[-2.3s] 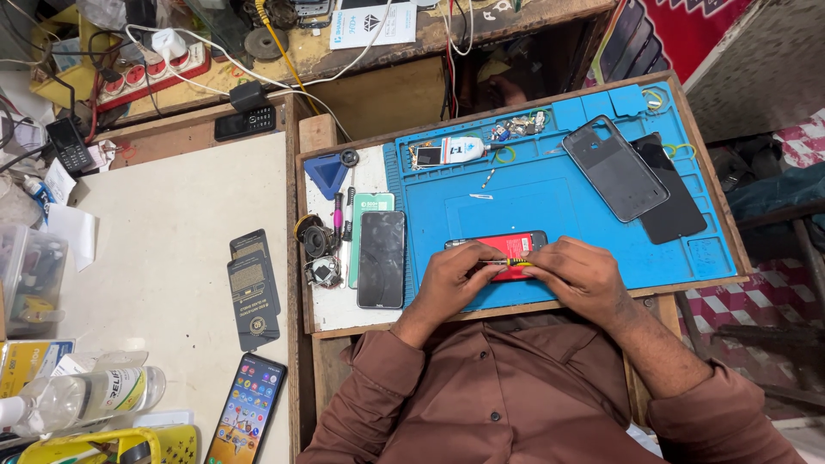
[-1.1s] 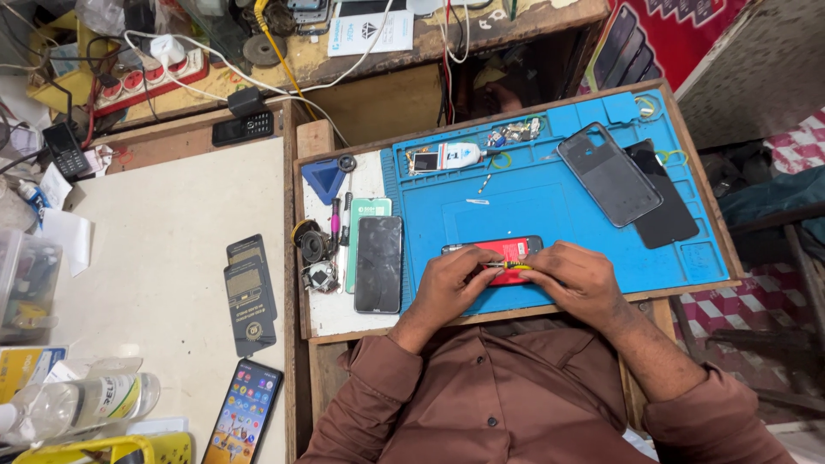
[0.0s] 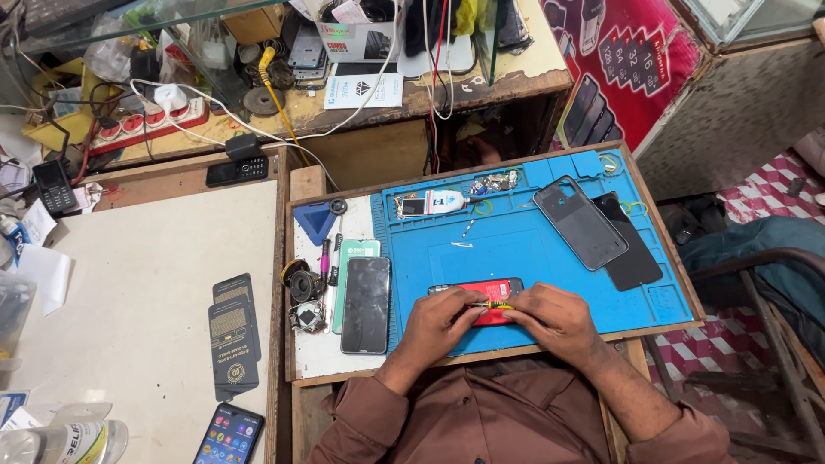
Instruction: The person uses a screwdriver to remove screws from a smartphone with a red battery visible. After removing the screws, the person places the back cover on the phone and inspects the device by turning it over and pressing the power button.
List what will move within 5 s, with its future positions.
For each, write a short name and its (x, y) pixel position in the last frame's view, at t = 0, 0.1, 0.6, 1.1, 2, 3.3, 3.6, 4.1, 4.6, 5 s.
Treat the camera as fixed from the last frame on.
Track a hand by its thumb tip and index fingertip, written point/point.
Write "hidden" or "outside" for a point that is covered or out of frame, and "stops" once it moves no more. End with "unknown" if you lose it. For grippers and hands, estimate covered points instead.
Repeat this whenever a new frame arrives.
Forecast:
left hand: (483, 312)/(481, 299) (484, 311)/(481, 299) (484, 310)/(480, 300) (485, 311)/(482, 299) (486, 309)/(483, 298) (489, 322)/(483, 309) (490, 323)/(483, 310) (494, 329)/(486, 312) stops
right hand: (507, 315)/(509, 304) (507, 314)/(509, 302) (506, 314)/(510, 304) (509, 312)/(512, 301) (510, 311)/(513, 298) (508, 326)/(515, 311) (509, 327)/(515, 310) (518, 317)/(519, 314) (522, 311)/(526, 315) (525, 310)/(530, 308)

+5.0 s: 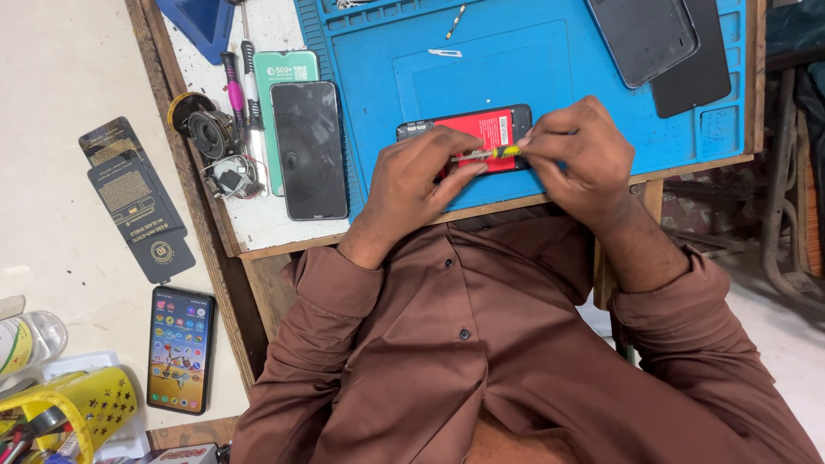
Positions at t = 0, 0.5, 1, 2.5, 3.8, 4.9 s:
yellow and black screwdriver: (512, 151) (562, 84) (549, 66) stops
purple phone back cover with dark inside: (642, 22) (642, 22) (642, 22) (518, 113) (462, 149) (462, 145)
left hand: (485, 171)/(474, 143) (462, 145)/(454, 136) (465, 138)/(457, 127) (465, 178)/(423, 84) (427, 215)/(416, 118) (430, 198)/(418, 114)
right hand: (523, 142)/(531, 142) (566, 91)/(569, 78) (553, 81)/(549, 61) (576, 109)/(572, 117) (492, 182)/(480, 147) (498, 185)/(484, 150)

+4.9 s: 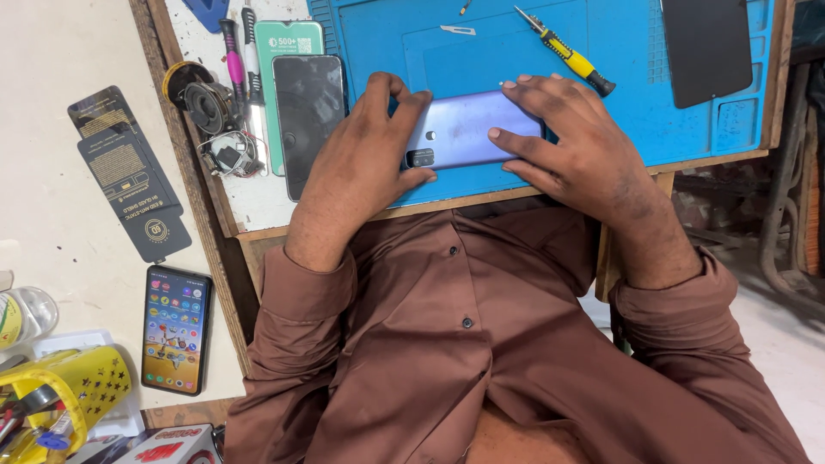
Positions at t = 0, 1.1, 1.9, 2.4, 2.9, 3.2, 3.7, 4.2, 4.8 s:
smartphone with red battery and cracked screen: (472, 131) (468, 132) (479, 140) (501, 120) (508, 118) (496, 121) (495, 123) (495, 128) (497, 131)
purple phone back cover with dark inside: (472, 129) (467, 123) (474, 142) (491, 129) (502, 128) (495, 126) (493, 124) (483, 138) (488, 131)
left hand: (433, 183)/(425, 96) (436, 163)/(423, 90) (429, 160)/(415, 122) (435, 128)/(422, 125) (453, 137)/(440, 123) (456, 131)/(446, 119) (463, 130)/(452, 120) (435, 137)/(421, 123) (439, 114)/(423, 88)
right hand: (504, 173)/(491, 136) (507, 141)/(510, 86) (521, 148)/(532, 96) (543, 138)/(548, 112) (551, 132)/(550, 114) (528, 139)/(531, 110) (532, 128)/(532, 105) (545, 163)/(532, 126) (574, 134)/(564, 68)

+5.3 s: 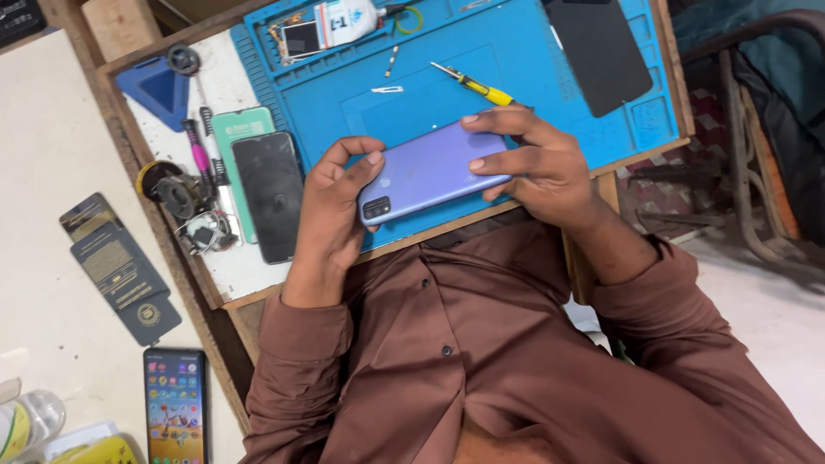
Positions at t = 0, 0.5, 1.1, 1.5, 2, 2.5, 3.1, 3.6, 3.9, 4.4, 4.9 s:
smartphone with red battery and cracked screen: (433, 173) (432, 182) (467, 167) (461, 176) (454, 188) (430, 167) (436, 175) (453, 180) (481, 201) (455, 206) (455, 211)
purple phone back cover with dark inside: (433, 173) (432, 181) (467, 163) (460, 172) (454, 184) (430, 166) (435, 170) (450, 179) (480, 200) (455, 204) (455, 210)
left hand: (377, 153)/(379, 146) (375, 154)/(383, 158) (428, 220)/(422, 163) (421, 200)/(416, 179) (427, 202)/(423, 181) (384, 182)/(380, 167) (404, 181)/(400, 153) (431, 200)/(422, 170) (467, 228)/(455, 198) (476, 240)/(454, 192) (470, 239)/(467, 213)
right hand: (481, 201)/(474, 167) (478, 210)/(472, 179) (524, 174)/(512, 142) (521, 178)/(505, 145) (487, 187)/(486, 173) (497, 169)/(485, 145) (469, 180)/(463, 162) (485, 176)/(479, 162) (465, 192)/(454, 171) (481, 238)/(491, 203) (478, 236)/(492, 218)

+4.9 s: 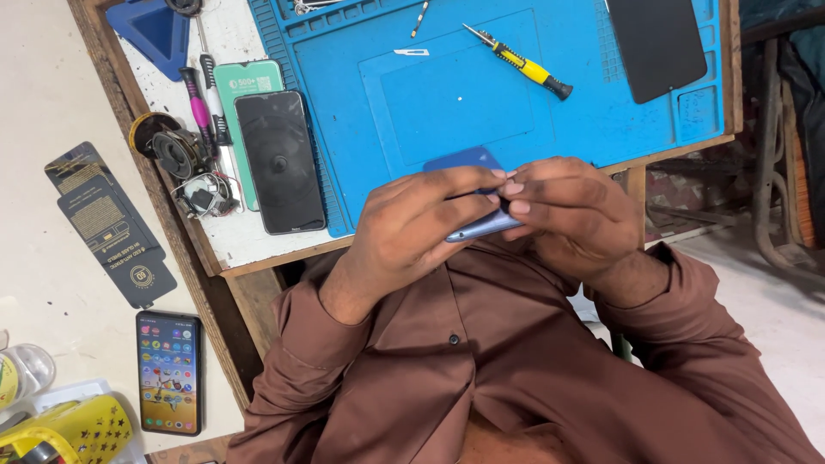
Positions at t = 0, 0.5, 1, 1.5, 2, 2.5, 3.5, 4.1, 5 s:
smartphone with red battery and cracked screen: (473, 195) (475, 198) (482, 199) (475, 173) (448, 152) (444, 126) (440, 139) (498, 84) (519, 74)
purple phone back cover with dark inside: (473, 193) (475, 197) (482, 198) (475, 173) (445, 149) hidden hidden hidden hidden
left hand: (486, 226)/(487, 198) (501, 217)/(485, 215) (497, 228)/(496, 211) (484, 192)/(480, 168) (453, 164)/(448, 149) (443, 138)/(440, 103) (442, 159)/(441, 102) (393, 136)/(430, 113) (425, 143)/(436, 121)
right hand: (494, 223)/(513, 206) (486, 245)/(504, 231) (498, 234)/(514, 230) (504, 171)/(518, 151) (480, 166)/(486, 126) (480, 166)/(464, 141) (456, 209)/(440, 120) (482, 163)/(498, 61) (493, 145)/(512, 49)

